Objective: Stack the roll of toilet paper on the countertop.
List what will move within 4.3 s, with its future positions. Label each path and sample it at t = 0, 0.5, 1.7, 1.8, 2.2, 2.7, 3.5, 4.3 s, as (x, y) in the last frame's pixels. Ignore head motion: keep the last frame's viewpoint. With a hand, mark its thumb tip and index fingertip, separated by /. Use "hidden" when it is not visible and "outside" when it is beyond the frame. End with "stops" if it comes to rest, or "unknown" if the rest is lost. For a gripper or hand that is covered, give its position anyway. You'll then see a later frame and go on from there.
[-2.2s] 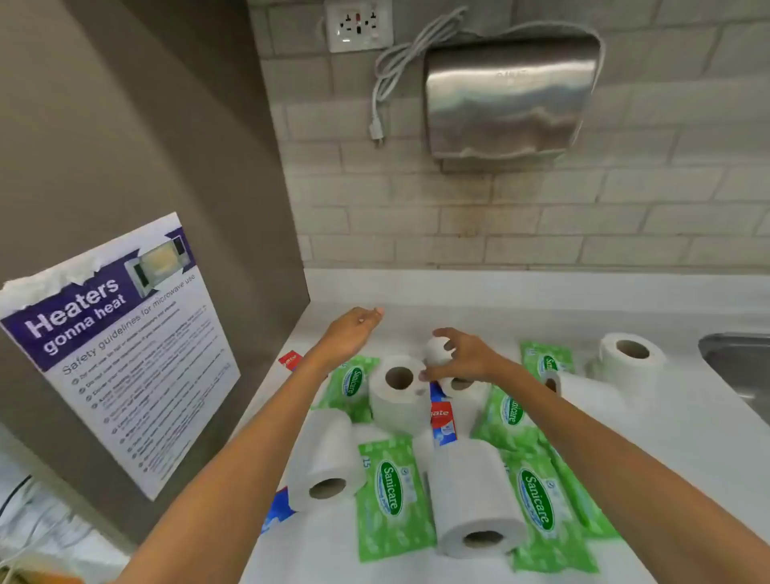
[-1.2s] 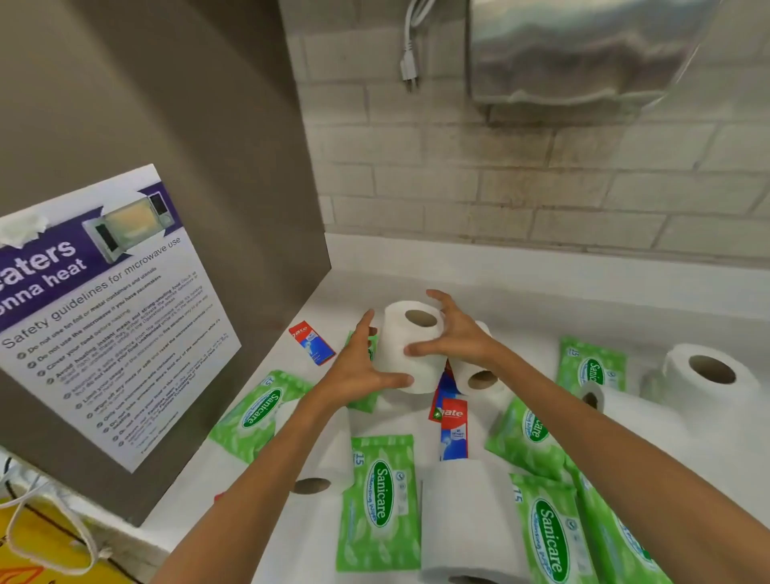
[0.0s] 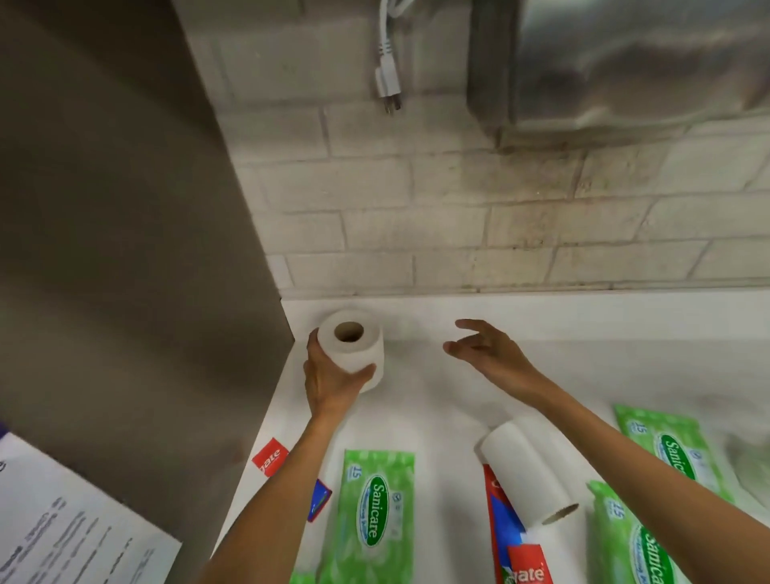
slim white toilet paper roll: (528, 473) (528, 473) (527, 466) (528, 467) (524, 440) (462, 385) (410, 337) (406, 346)
left hand: (376, 367)/(322, 327) (375, 356)/(323, 322) (429, 445)/(434, 436) (436, 456)/(438, 447) (451, 463)/(453, 460) (391, 459)/(391, 443) (353, 417)/(351, 403) (368, 411)/(360, 399)
right hand: (442, 344)/(450, 323) (457, 344)/(465, 327) (513, 478)/(545, 438) (513, 481)/(543, 443) (518, 464)/(539, 415) (449, 416)/(478, 363) (396, 365)/(425, 327) (409, 364)/(449, 325)

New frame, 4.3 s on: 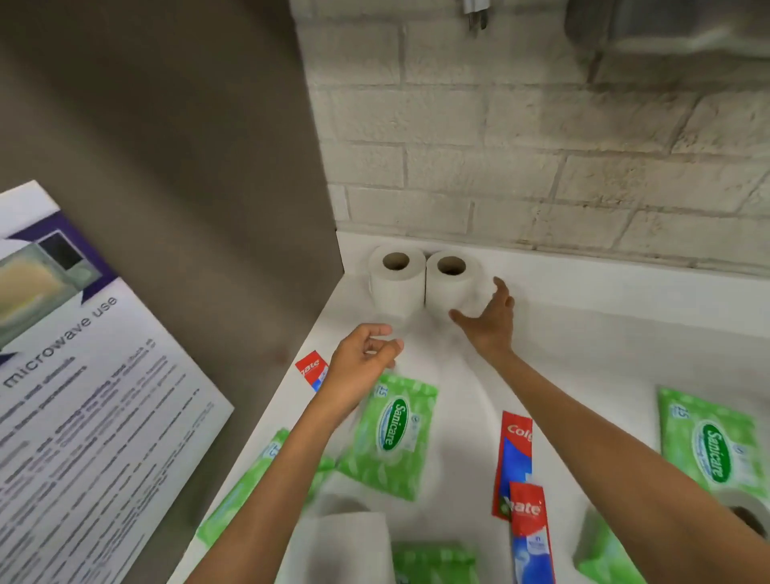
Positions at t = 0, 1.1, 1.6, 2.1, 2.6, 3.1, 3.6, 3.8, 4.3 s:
white toilet paper roll: (340, 551) (354, 514) (364, 466) (405, 387) (413, 239) (397, 239) stops
left hand: (400, 342)/(395, 331) (385, 565)/(276, 498) (379, 536)/(328, 466) (401, 420)/(374, 353) (350, 306)/(335, 280) (345, 314)/(337, 289) (349, 317)/(340, 296) (348, 318)/(340, 297) (354, 319)/(347, 297)
right hand: (448, 312)/(495, 281) (406, 482)/(412, 468) (388, 478)/(391, 465) (405, 408)/(398, 379) (387, 242)/(425, 212) (374, 243)/(418, 207) (373, 248)/(415, 210) stops

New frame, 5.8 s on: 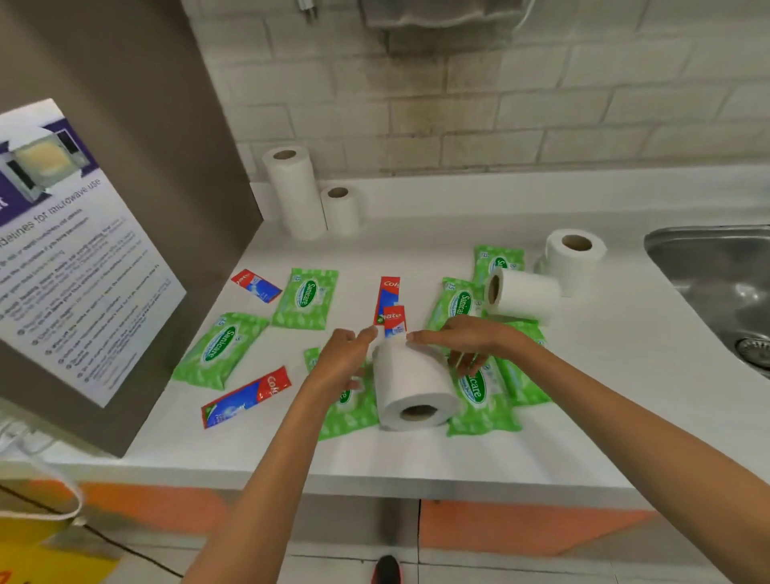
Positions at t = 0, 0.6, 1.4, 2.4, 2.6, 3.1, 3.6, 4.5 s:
white toilet paper roll: (413, 383) (406, 359) (346, 237) (275, 120) (276, 124) (277, 129) stops
left hand: (374, 323)/(358, 333) (369, 331)/(376, 341) (303, 220)/(317, 226) (259, 205)/(262, 195) (261, 211)/(262, 200) (265, 215)/(267, 205) (269, 213)/(270, 204) (277, 211)/(277, 204)
right hand: (406, 335)/(437, 347) (398, 343)/(419, 352) (332, 243)/(339, 220) (256, 129)/(296, 105) (258, 132)/(297, 109) (259, 139)/(298, 115) (264, 139)/(301, 113) (267, 135)/(308, 110)

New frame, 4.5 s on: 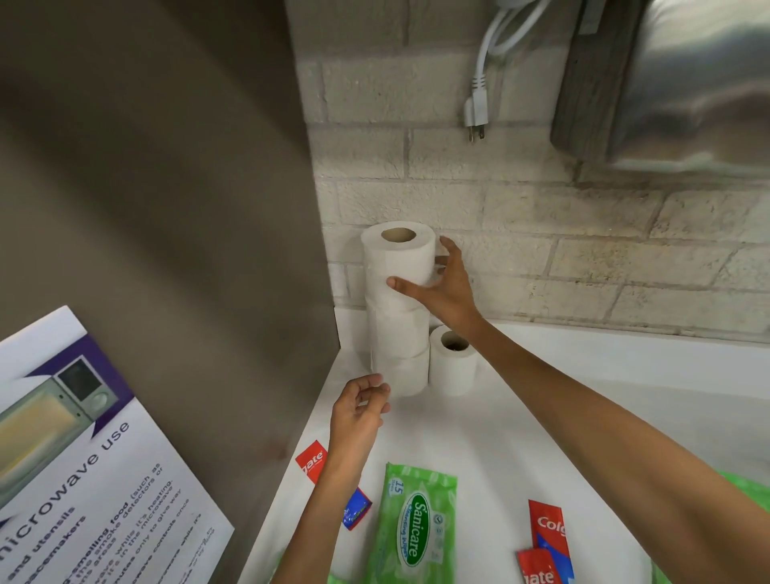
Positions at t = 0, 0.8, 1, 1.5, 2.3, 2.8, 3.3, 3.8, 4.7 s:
slim white toilet paper roll: outside outside outside outside (742, 537) (582, 436) (492, 320) (460, 312) (460, 320)
left hand: (385, 387)/(387, 378) (603, 438)/(585, 438) (760, 522)/(697, 483) outside (759, 502)/(665, 427) (609, 413)/(534, 364) (452, 410)/(433, 394) (439, 400)/(424, 382) (450, 406)/(440, 391)
right hand: (385, 277)/(438, 238) (647, 405)/(646, 395) outside/(769, 439) outside outside/(724, 476) (560, 472)/(574, 407) (471, 337)/(505, 304) (442, 327)/(474, 297) (452, 338)/(499, 301)

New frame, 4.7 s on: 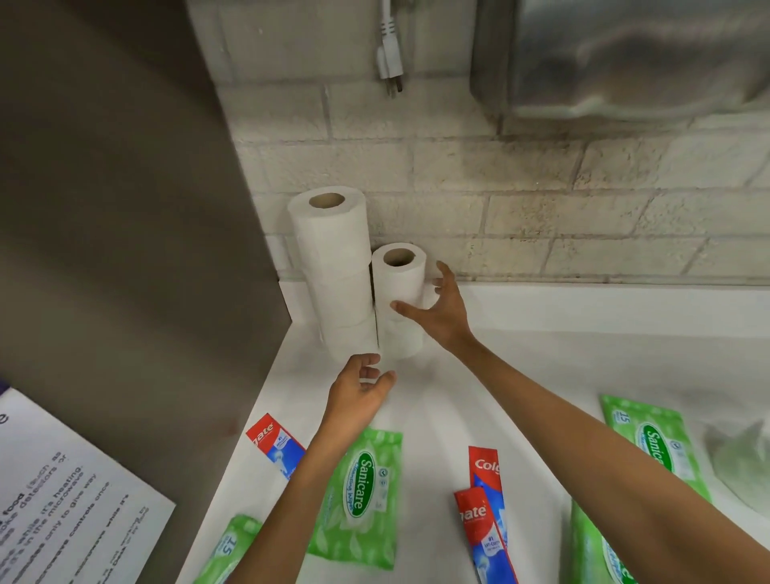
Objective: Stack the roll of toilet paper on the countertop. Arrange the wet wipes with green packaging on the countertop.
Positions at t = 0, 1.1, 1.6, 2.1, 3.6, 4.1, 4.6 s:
white toilet paper roll: hidden outside outside (759, 443) (408, 221) (402, 224) (400, 226)
left hand: (390, 368)/(382, 355) (706, 458)/(666, 419) outside/(745, 436) (740, 422)/outside (378, 369)/(386, 347) (380, 360)/(384, 344) (369, 362)/(372, 346)
right hand: (392, 302)/(439, 263) outside outside (769, 465)/outside (388, 230)/(430, 198) (383, 233)/(424, 204) (384, 238)/(441, 199)

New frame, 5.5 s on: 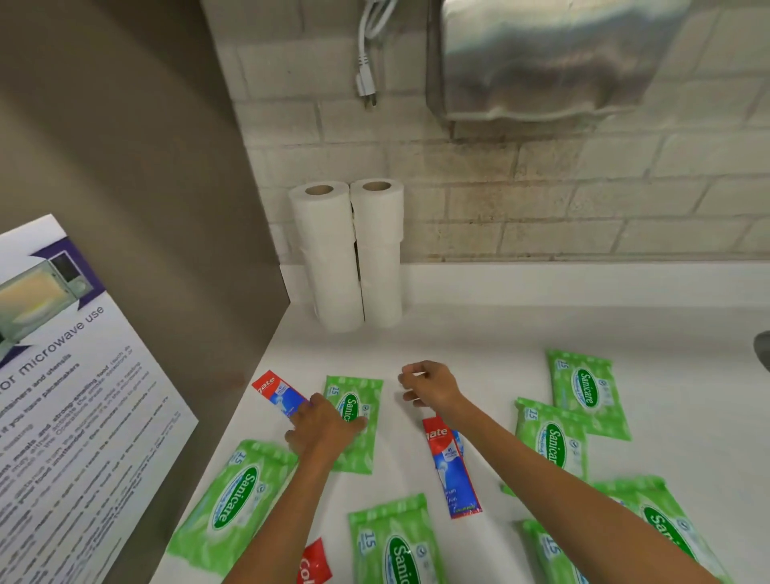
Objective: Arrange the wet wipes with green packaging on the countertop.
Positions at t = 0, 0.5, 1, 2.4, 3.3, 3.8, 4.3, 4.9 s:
green Sanicare wet wipes pack: (351, 419) (365, 407) (474, 337) (492, 337) (482, 322) stops
green Sanicare wet wipes pack: (586, 391) (586, 391) (586, 391) (586, 391) (586, 391) (587, 390) (608, 358) (554, 336)
left hand: (367, 416)/(319, 403) (359, 404)/(339, 400) (458, 327)/(459, 339) (511, 360)/(491, 326) (503, 344)/(486, 320) (522, 338)/(506, 321) (564, 363)/(542, 345) (533, 342)/(520, 334)
right hand: (400, 379)/(403, 374) (430, 373)/(431, 370) (494, 349)/(490, 354) (550, 323)/(535, 315) (575, 330)/(568, 331) (584, 356)/(584, 361) (605, 320)/(604, 323) (557, 294)/(551, 295)

